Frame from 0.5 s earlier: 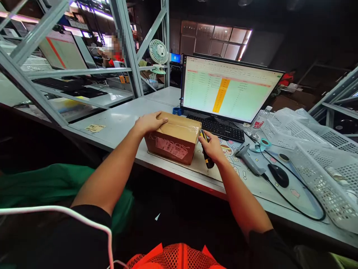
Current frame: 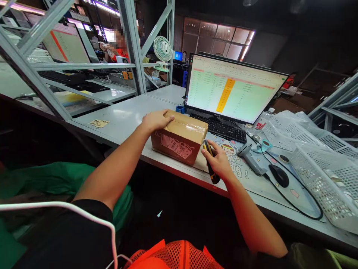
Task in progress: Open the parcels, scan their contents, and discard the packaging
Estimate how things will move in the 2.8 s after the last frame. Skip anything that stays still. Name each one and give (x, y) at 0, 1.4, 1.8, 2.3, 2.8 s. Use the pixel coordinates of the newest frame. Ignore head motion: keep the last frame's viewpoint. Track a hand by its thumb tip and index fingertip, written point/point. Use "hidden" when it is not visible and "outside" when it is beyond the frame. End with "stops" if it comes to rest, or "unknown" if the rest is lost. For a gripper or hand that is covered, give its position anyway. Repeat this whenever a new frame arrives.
brown cardboard box: (180, 137) (179, 139) (188, 145) (183, 147) (181, 146)
yellow and black utility knife: (211, 161) (235, 149) (232, 164) (242, 170) hidden
left hand: (173, 116)/(167, 111) (190, 143)/(185, 136) (192, 138)/(192, 134) (188, 128)/(184, 126) unknown
right hand: (206, 149)/(207, 141) (233, 152)/(227, 148) (224, 150)/(220, 144) (192, 146)/(193, 147) (193, 146)/(193, 140)

